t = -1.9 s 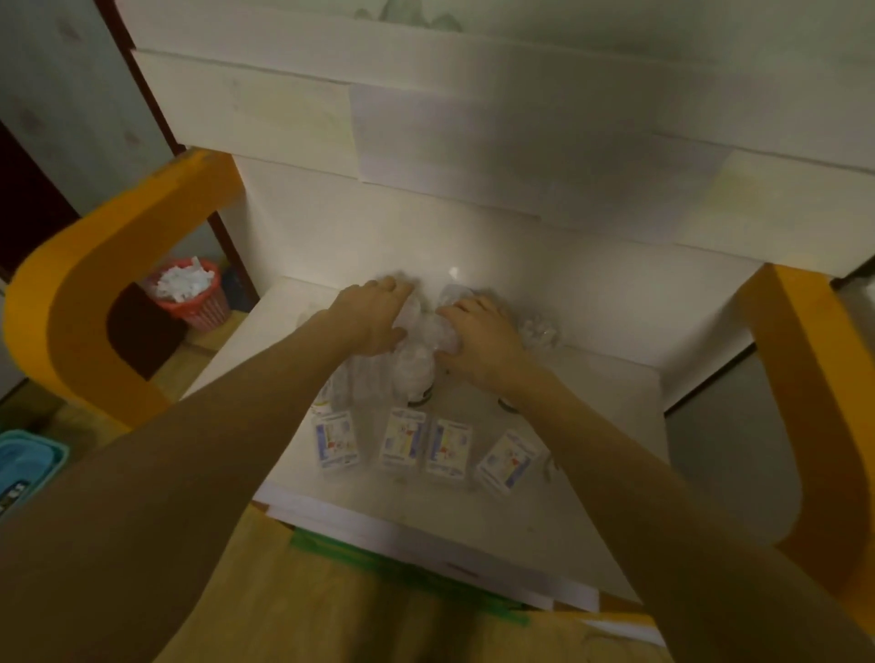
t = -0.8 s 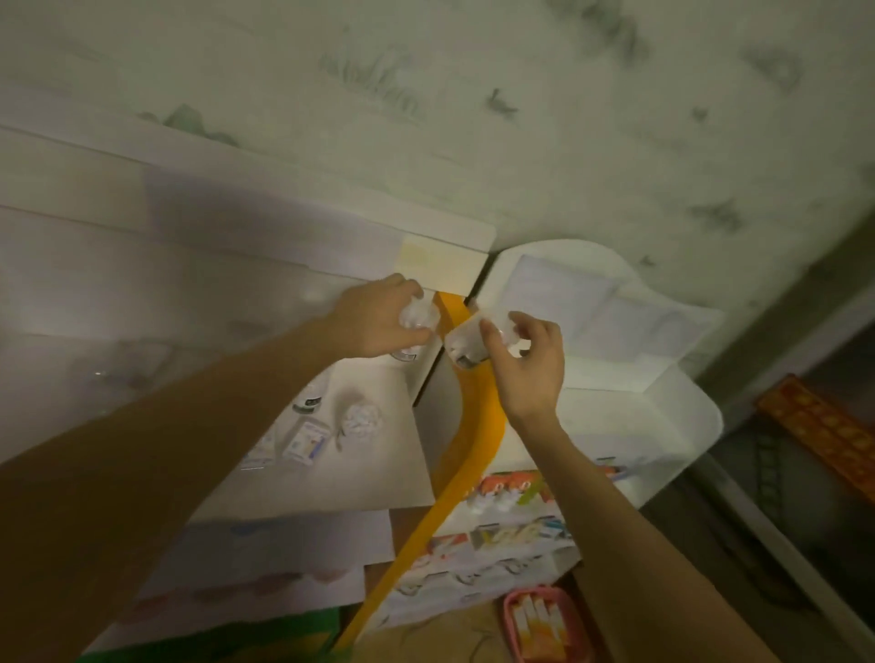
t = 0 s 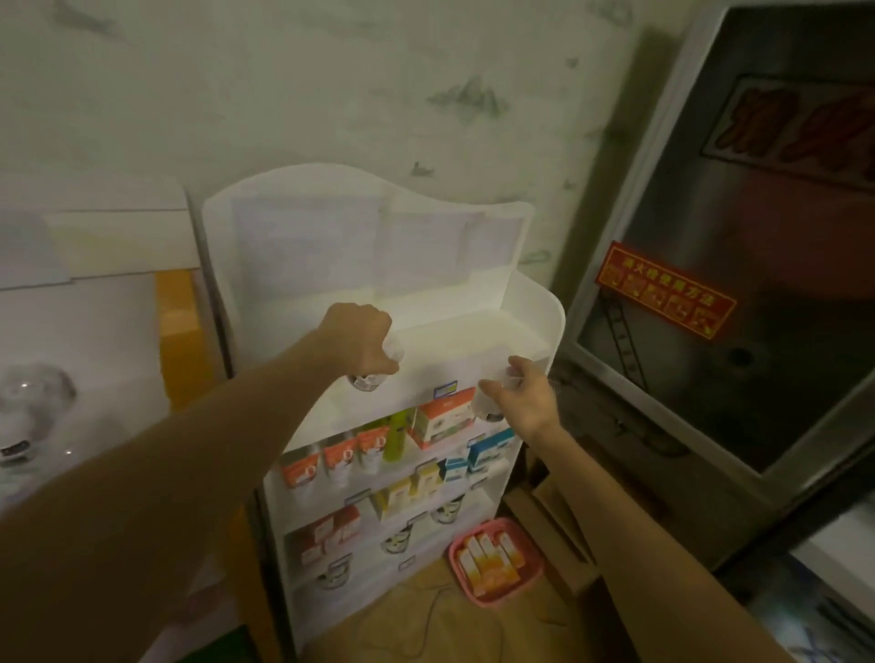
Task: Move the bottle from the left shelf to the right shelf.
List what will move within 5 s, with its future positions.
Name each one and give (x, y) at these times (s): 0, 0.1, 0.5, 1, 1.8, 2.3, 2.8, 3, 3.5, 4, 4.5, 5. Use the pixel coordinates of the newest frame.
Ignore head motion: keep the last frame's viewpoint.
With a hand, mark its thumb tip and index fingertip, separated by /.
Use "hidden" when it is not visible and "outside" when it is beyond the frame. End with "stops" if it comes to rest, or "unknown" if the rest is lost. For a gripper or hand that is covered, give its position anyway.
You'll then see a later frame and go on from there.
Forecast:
translucent bottle with black label: (373, 365) (391, 366) (418, 366) (418, 346) (413, 337) stops
translucent bottle with black label: (494, 398) (508, 400) (512, 386) (481, 353) (451, 330) stops
left hand: (400, 364)/(373, 343) (419, 365)/(392, 345) (438, 362)/(424, 341) (434, 337)/(420, 322) (433, 312)/(404, 314) (371, 292)/(356, 297) (214, 276)/(183, 267) (55, 309)/outside outside outside outside outside
right hand: (484, 377)/(510, 357) (502, 382)/(525, 364) (510, 376)/(529, 360) (471, 342)/(484, 327) (444, 318)/(452, 306) (408, 282)/(405, 276) (274, 269)/(276, 250) (168, 293)/(184, 253) outside outside outside outside

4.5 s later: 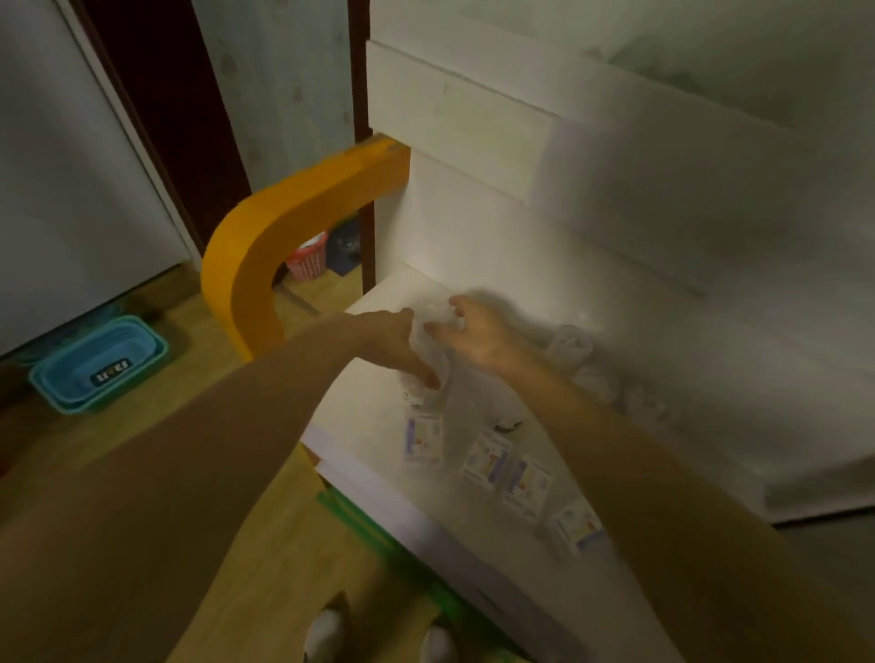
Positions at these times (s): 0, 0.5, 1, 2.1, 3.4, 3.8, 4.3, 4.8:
clear round-topped bottle with printed label: (422, 379) (412, 340) (616, 398) outside outside outside outside outside
clear round-topped bottle with printed label: (436, 325) (490, 297) (758, 385) hidden outside outside outside outside
left hand: (437, 385)/(420, 323) (437, 340)/(432, 327) (675, 375)/(618, 374) outside outside outside outside outside
right hand: (417, 323)/(445, 303) (471, 286)/(508, 281) (790, 372)/(831, 369) unknown

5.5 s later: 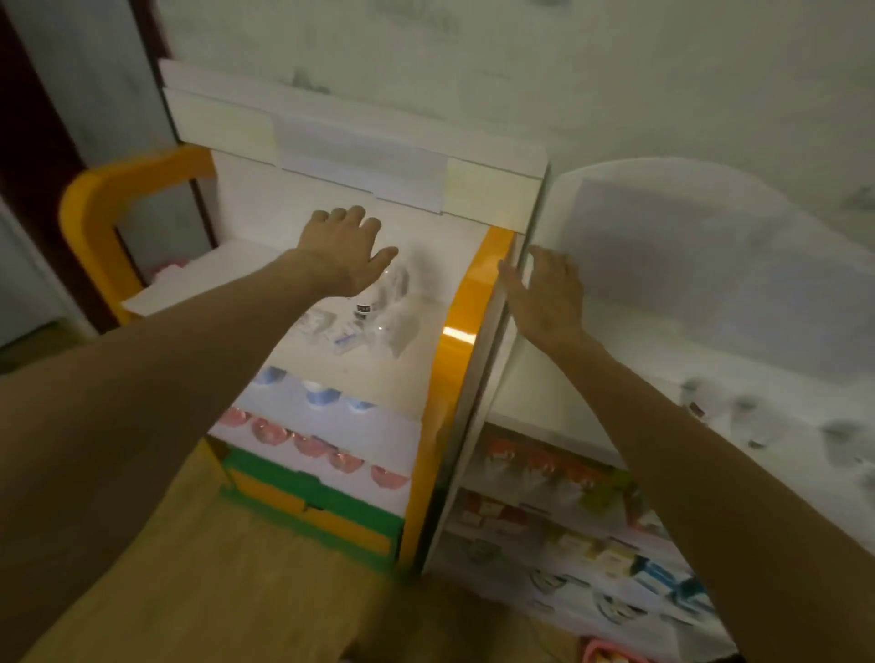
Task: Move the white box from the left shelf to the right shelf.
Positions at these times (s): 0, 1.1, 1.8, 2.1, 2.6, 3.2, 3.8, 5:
small white plastic box: hidden (278, 257) (278, 257) (282, 256) (265, 244) (278, 193) (383, 225) (625, 398)
small white plastic box: hidden (272, 287) (272, 287) (271, 289) (270, 270) (287, 224) (386, 268) (680, 446)
left hand: (392, 248)/(371, 223) (199, 269)/(203, 244) (260, 262)/(264, 244) (277, 265)/(277, 247) (266, 241)/(264, 235) (263, 188)/(274, 189) (363, 229)/(377, 208) (622, 412)/(626, 378)
right hand: (507, 260)/(535, 249) (265, 284)/(291, 264) (267, 268)/(276, 255) (266, 299)/(281, 276) (259, 285)/(281, 257) (276, 240)/(311, 213) (372, 287)/(428, 254) (661, 450)/(703, 443)

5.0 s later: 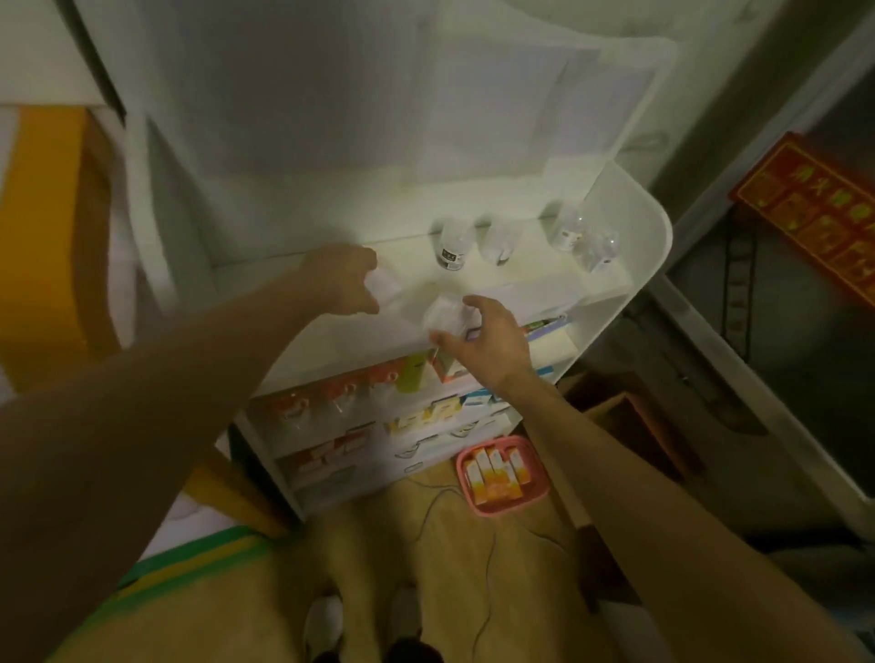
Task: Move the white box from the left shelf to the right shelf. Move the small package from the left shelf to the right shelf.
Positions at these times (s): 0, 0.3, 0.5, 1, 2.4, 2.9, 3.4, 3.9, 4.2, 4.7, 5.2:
small white plastic box: (381, 286) (349, 289) (337, 284) stops
small white plastic box: (448, 317) (416, 304) (392, 299) hidden (374, 290) stops
small clear package with blue and white label: outside outside outside outside outside outside outside outside outside outside (294, 359)
small clear package with blue and white label: outside outside outside outside outside outside outside outside outside outside (422, 391)
left hand: (383, 308)/(372, 264) (358, 300)/(335, 269) (341, 297)/(323, 265) (338, 255)/(319, 235) outside outside outside outside outside outside (327, 405)/(306, 296)
right hand: (434, 331)/(466, 297) (398, 314)/(420, 280) (383, 312)/(400, 279) (383, 276)/(390, 255) outside outside outside outside outside outside (396, 425)/(452, 360)

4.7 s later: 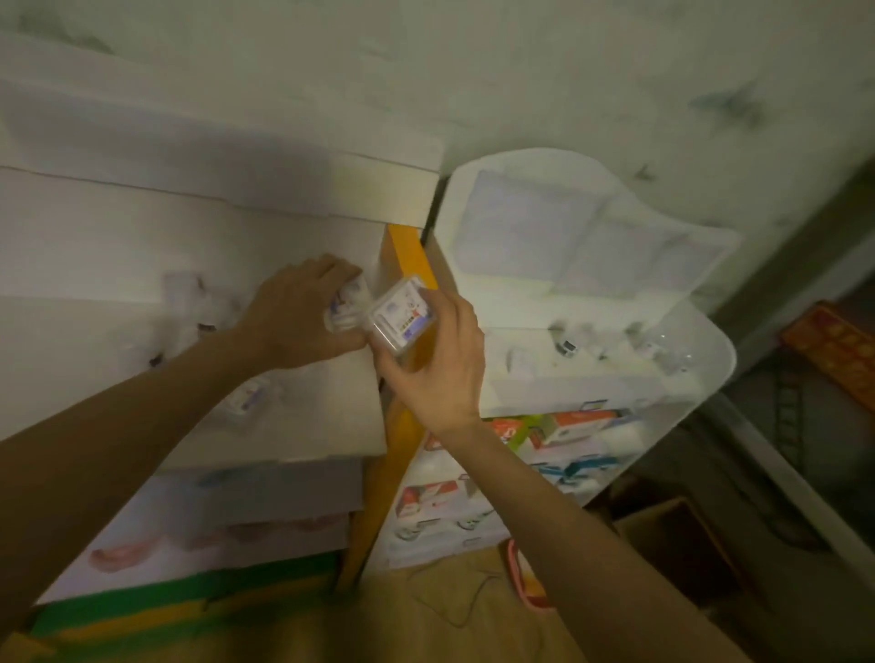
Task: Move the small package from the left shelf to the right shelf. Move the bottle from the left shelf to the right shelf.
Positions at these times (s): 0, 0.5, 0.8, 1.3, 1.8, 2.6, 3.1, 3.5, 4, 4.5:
small clear package with blue and white label: (349, 305) (558, 384) (545, 417) (510, 378) hidden hidden (488, 359) stops
small clear package with blue and white label: (401, 314) (620, 415) (606, 434) (545, 389) (536, 377) stops
left hand: (369, 341)/(353, 277) (569, 412)/(558, 348) (557, 429)/(541, 378) (516, 383)/(502, 352) (521, 354)/(497, 330) (496, 300)/(459, 273) (235, 365)/(199, 330) (91, 400)/(49, 333) (129, 366)/(89, 309) (150, 335)/(134, 310)
right hand: (378, 337)/(424, 291) (610, 431)/(641, 398) (601, 453)/(621, 418) (541, 400)/(555, 376) (541, 382)/(558, 360) (541, 328)/(542, 294) (370, 335)/(365, 301) (222, 359)/(237, 312) (189, 318)/(204, 285) (154, 290)/(186, 271)

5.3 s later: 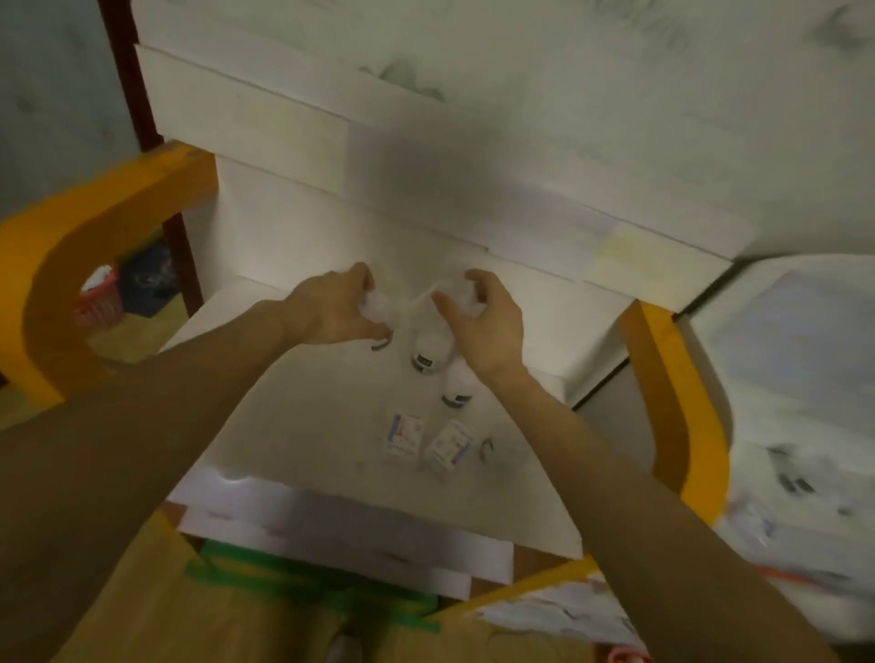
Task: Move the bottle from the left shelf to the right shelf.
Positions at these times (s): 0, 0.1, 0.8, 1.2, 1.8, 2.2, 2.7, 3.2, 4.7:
translucent bottle with black label: (380, 317) (410, 309) (837, 513) outside outside outside (817, 497) (821, 504) hidden
translucent white bottle: (458, 297) (495, 298) outside outside outside outside (864, 528) hidden hidden
left hand: (392, 336)/(368, 293) (425, 330)/(404, 284) (864, 565)/(861, 472) outside outside outside/(872, 524) (823, 511)/(804, 474) (851, 480)/(816, 443) (465, 437)/(432, 377)
right hand: (437, 292)/(464, 274) (477, 295)/(505, 276) outside outside outside outside (874, 535)/outside outside (573, 405)/(588, 351)

